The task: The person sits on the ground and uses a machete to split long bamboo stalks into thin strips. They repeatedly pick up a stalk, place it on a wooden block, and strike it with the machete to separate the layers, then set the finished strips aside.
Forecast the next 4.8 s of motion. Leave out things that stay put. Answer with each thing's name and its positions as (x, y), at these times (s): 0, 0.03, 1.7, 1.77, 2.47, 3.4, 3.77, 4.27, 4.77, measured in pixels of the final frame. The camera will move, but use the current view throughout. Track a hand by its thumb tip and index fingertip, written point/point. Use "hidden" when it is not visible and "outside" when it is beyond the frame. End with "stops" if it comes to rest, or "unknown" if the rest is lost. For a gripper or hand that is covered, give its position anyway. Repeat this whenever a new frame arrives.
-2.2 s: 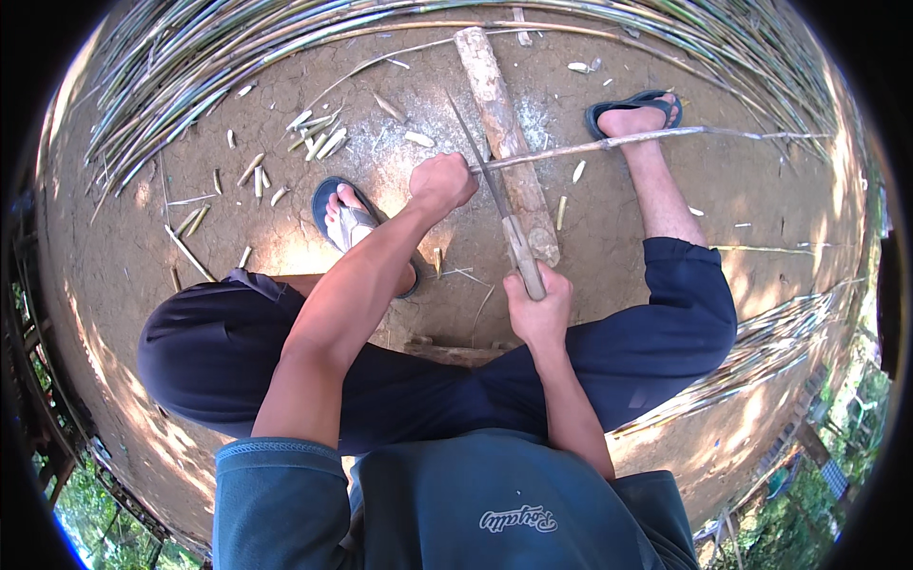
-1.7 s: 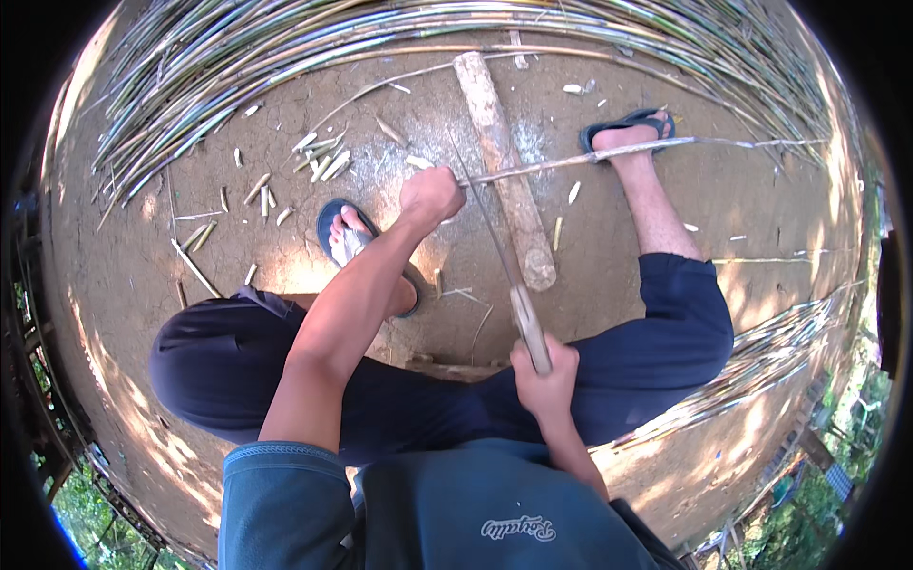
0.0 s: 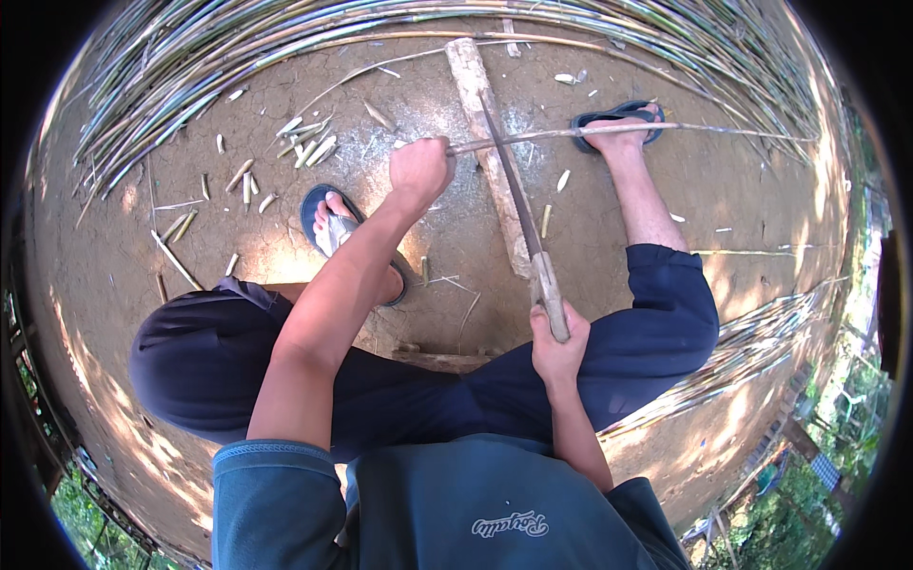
hand saw with wooden handle: (529, 232) (529, 230) (491, 211) (490, 208) (461, 247) (455, 194) stops
tan-brown bamboo stalk: (606, 130) (606, 130) (606, 130) (607, 133) (569, 67) outside (622, 102) (650, 96) (644, 103)
left hand: (448, 153)/(441, 153) (449, 154)/(441, 154) (455, 167)/(438, 169) (453, 167)/(436, 167) (347, 111)/(329, 111) unknown
right hand: (535, 313)/(537, 319) (534, 312)/(536, 319) (504, 286)/(508, 293) (508, 273)/(512, 280) (472, 330)/(488, 326) (477, 15)/(521, 13) (545, 114)/(560, 110) (550, 130)/(570, 130) (522, 126)/(573, 117)

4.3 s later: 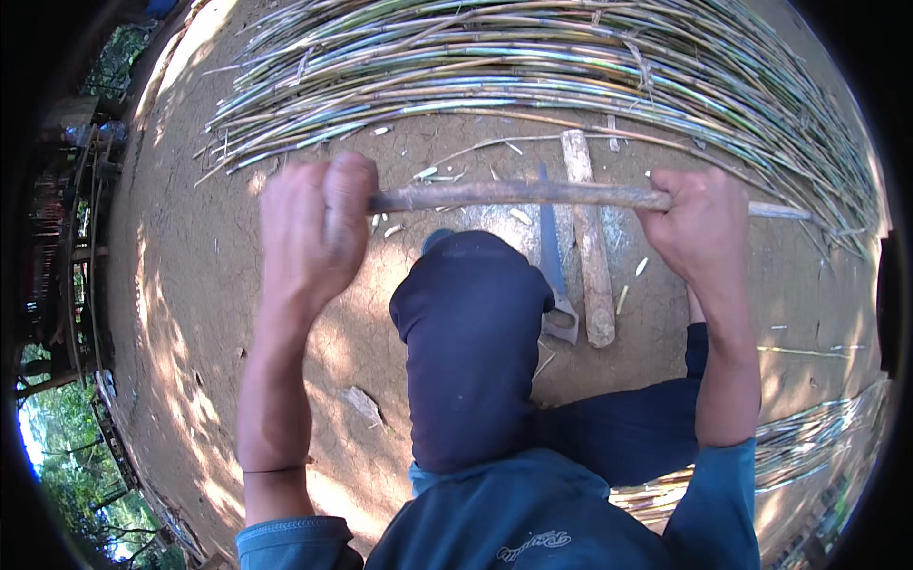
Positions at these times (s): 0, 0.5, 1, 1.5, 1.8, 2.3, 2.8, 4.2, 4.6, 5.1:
tan-brown bamboo stalk: (692, 204) (685, 209) (654, 221) (646, 212) (741, 238) (800, 359) (758, 464) (728, 480) hidden hidden
short brown bamboo offcut: hidden hidden hidden hidden (382, 120) (722, 404) (670, 190) (501, 202) (471, 191) hidden
left hand: (394, 188)/(392, 231) (414, 199)/(396, 187) (419, 234)/(391, 237) (406, 232)/(367, 237) (435, 129)/(389, 153) (725, 446)/(706, 420) (669, 218)/(651, 207) (495, 211)/(494, 198) (442, 208)/(444, 201) (389, 169)/(386, 145)
right hand: (636, 223)/(648, 224) (618, 217)/(650, 216) (589, 225)/(623, 224) (572, 220)/(617, 217) (722, 241)/(722, 243) (809, 363)/(814, 341) (731, 477)/(732, 467) (662, 513)/(662, 525) (714, 450)/(720, 455) (782, 457)/(783, 454)

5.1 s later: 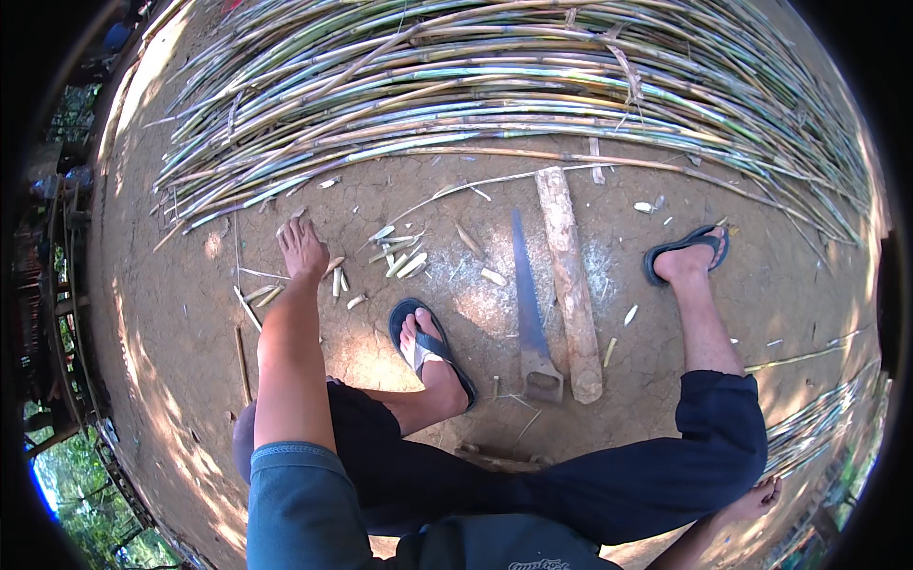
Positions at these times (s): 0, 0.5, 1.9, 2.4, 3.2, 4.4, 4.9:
hand saw with wooden handle: (532, 319) (532, 319) (532, 319) (532, 319) (515, 321) (576, 405) (568, 422)
pale green bamboo stalk with purple bands: (464, 138) (501, 142) (475, 180) (546, 220) (655, 245) (693, 226) (691, 234)
left hand: (315, 246)/(305, 220) (370, 183)/(359, 168) (431, 300)/(417, 276) (196, 312)/(180, 314) (451, 305)/(440, 286) (516, 259)/(505, 252) (518, 270)/(505, 266)
right hand: (773, 477)/(775, 472) (781, 466)/(782, 458) (752, 259)/(740, 247) (834, 284)/(828, 273) (525, 389)/(525, 377) (564, 479)/(568, 491) (556, 493)/(560, 502)

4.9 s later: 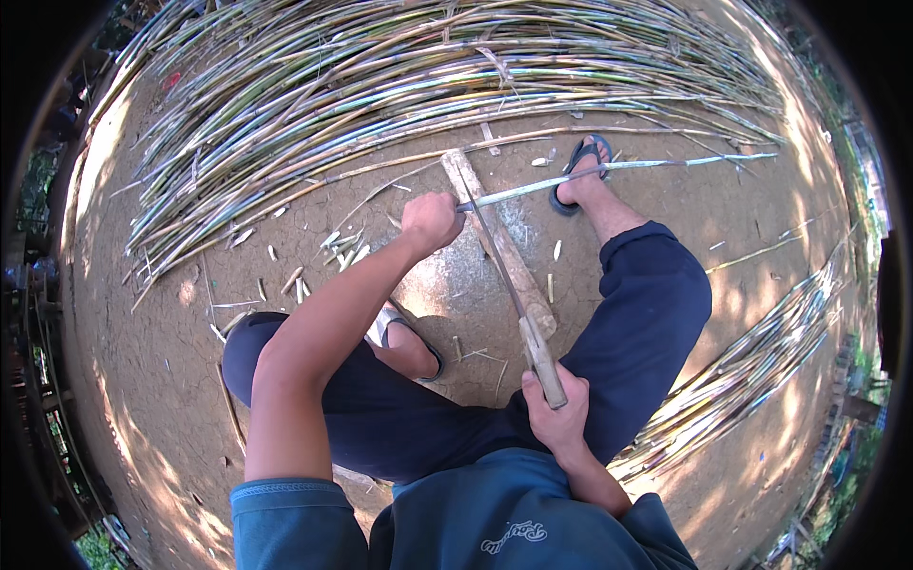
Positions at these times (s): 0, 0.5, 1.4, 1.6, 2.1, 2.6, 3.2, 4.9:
hand saw with wooden handle: (516, 299) (520, 315) (500, 318) (488, 317) (458, 300) (456, 295) (445, 289) (431, 285)
pale green bamboo stalk with purple bands: (602, 168) (598, 174) (584, 186) (583, 191) (565, 209) (557, 208) (548, 206) (539, 200)
left hand: (457, 214)/(448, 218) (450, 218)/(437, 222) (439, 237)/(429, 240) (434, 242)/(427, 244) (431, 262)/(426, 264) (430, 262)/(427, 265) (433, 262)/(431, 268) (430, 272)/(430, 274)
right hand: (529, 375)/(537, 388) (523, 385)/(532, 396) (511, 363)/(521, 380) (508, 351)/(510, 366) (496, 349)/(499, 366) (498, 341)/(510, 375) (499, 337)/(510, 371) (496, 322)/(510, 355)

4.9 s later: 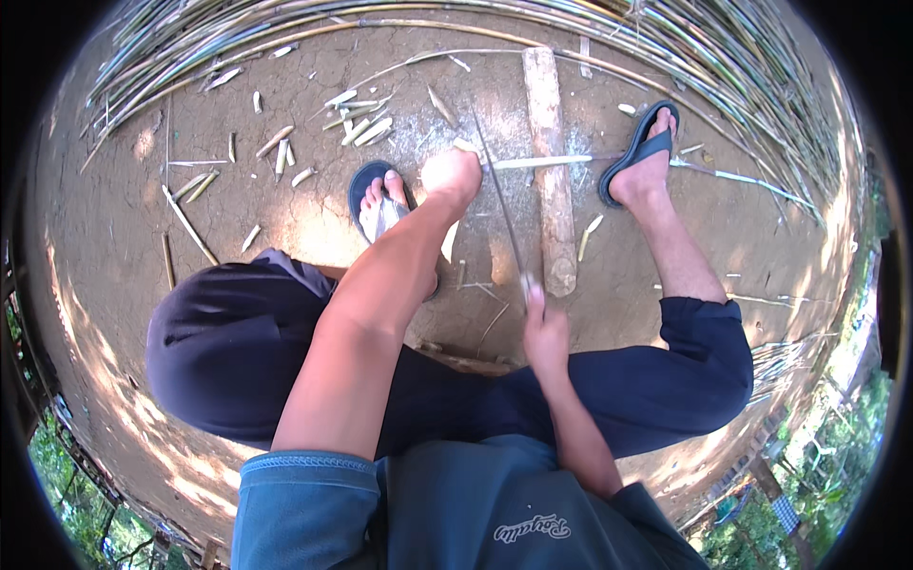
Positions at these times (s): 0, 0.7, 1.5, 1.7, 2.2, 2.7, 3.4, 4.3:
hand saw with wooden handle: (511, 231) (509, 206) (508, 209) (503, 205) (542, 250) (534, 219) (539, 241) (518, 171)
pale green bamboo stalk with purple bands: (628, 157) (625, 153) (616, 141) (612, 139) (649, 160) (635, 143) (639, 156) (633, 143)
left hand: (465, 172)/(462, 174) (464, 160)/(462, 161) (482, 151)/(476, 148) (476, 152)/(470, 148) (485, 139)/(479, 137) (471, 134)/(465, 132) (463, 134)/(458, 131) (463, 139)/(454, 137)
right hand: (533, 273)/(529, 311) (531, 255)/(527, 291) (542, 273)/(534, 307) (539, 256)/(531, 286) (554, 295)/(540, 309) (550, 280)/(538, 311) (543, 276)/(533, 307) (526, 231)/(525, 270)

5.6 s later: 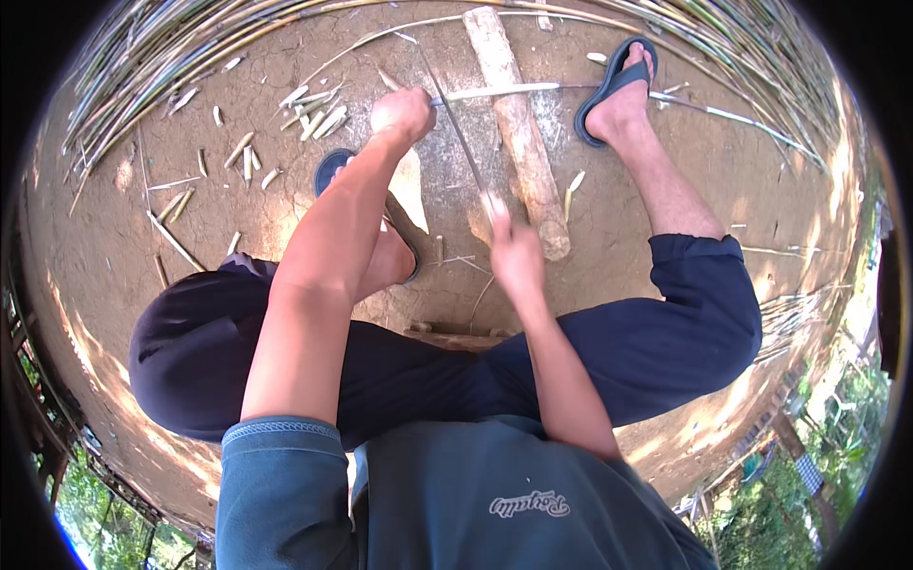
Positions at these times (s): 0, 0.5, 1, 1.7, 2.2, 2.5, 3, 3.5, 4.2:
hand saw with wooden handle: (466, 150) (470, 141) (476, 173) (452, 185) (459, 178) stops
pale green bamboo stalk with purple bands: (602, 87) (605, 91) (603, 86) (608, 78) (792, 226) (783, 386) (753, 429) hidden hidden
short purple-grey bamboo offcut: hidden hidden hidden (405, 62) (686, 174) (654, 33) (548, 22) (373, 42) (383, 37)
left hand: (447, 111)/(435, 112) (438, 104)/(425, 107) (427, 102)/(416, 106) (469, 86)/(455, 70) (704, 208)/(703, 168) (678, 55)/(649, 54) (562, 37)/(539, 39) (343, 48)/(338, 37) (347, 22)/(345, 11)
right hand: (509, 202)/(506, 235) (494, 189)/(492, 226) (496, 209)/(498, 243) (486, 201)/(492, 211) (764, 195)/(756, 184) (745, 408)/(742, 402) (708, 441)/(703, 452) (694, 390)/(696, 395) (760, 355)/(764, 357)

